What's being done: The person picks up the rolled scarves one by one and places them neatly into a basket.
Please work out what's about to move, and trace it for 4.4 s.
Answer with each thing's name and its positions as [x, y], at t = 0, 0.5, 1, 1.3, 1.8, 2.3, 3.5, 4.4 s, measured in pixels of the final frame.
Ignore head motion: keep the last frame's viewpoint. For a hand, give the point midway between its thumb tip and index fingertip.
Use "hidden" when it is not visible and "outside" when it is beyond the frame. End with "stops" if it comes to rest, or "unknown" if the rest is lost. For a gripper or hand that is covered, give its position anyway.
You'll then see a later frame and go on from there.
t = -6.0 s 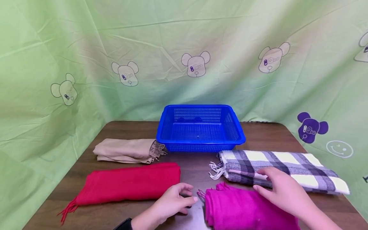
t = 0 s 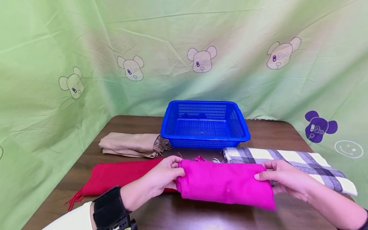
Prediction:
magenta scarf: [225, 183] [218, 171] [214, 163] [211, 159] [209, 150] [208, 142] [204, 127] [203, 117]
left hand: [185, 171] [180, 162] [176, 153] [174, 149] [172, 142] [171, 134] [172, 119] [175, 110]

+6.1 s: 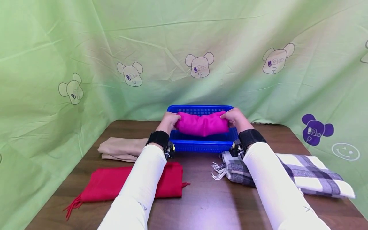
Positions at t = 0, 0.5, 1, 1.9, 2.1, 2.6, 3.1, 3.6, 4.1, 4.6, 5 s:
magenta scarf: [202, 125] [200, 132] stops
left hand: [181, 118] [176, 117] [176, 116] [177, 119] [177, 120] [171, 123] [164, 125] [156, 132] [153, 140] [148, 147] [142, 151]
right hand: [223, 118] [227, 114] [226, 116] [216, 121] [213, 123] [206, 128] [198, 138] [194, 149] [188, 160] [185, 168] [183, 171]

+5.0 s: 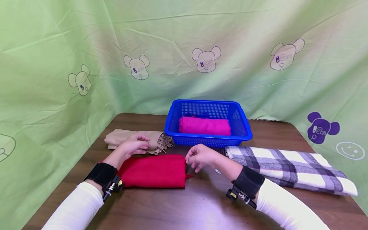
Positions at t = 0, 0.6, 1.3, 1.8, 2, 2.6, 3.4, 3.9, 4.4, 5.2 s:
red scarf: [139, 172] [139, 172] [139, 172] [139, 172] [139, 172] [139, 172] [149, 169] [149, 168] [149, 167] [154, 162]
left hand: [148, 144] [139, 150] [123, 152] [107, 157] [101, 161] [101, 164] [109, 165] [108, 167] [109, 166] [110, 161]
right hand: [187, 164] [188, 167] [188, 168] [190, 167] [188, 165] [181, 167] [176, 170] [175, 170] [175, 170] [178, 165]

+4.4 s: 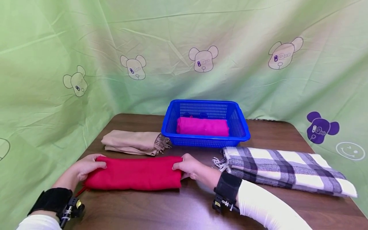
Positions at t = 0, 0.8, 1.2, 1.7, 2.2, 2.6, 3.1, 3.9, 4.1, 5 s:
red scarf: [135, 173] [137, 170] [138, 167] [143, 165] [151, 163] [156, 162] [166, 161] [178, 160] [181, 159] [192, 153]
left hand: [105, 168] [106, 162] [107, 160] [110, 157] [117, 156] [123, 155] [133, 152] [145, 148] [147, 147] [157, 140]
right hand: [172, 171] [175, 166] [176, 163] [182, 158] [191, 156] [199, 155] [208, 155] [222, 156] [224, 155] [234, 146]

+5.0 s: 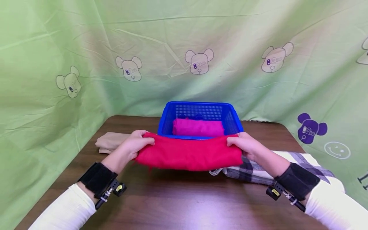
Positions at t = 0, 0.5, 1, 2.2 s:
red scarf: [189, 153] [192, 149] [193, 141] [196, 128]
left hand: [154, 141] [155, 137] [156, 130] [162, 118]
right hand: [230, 146] [234, 141] [234, 133] [232, 121]

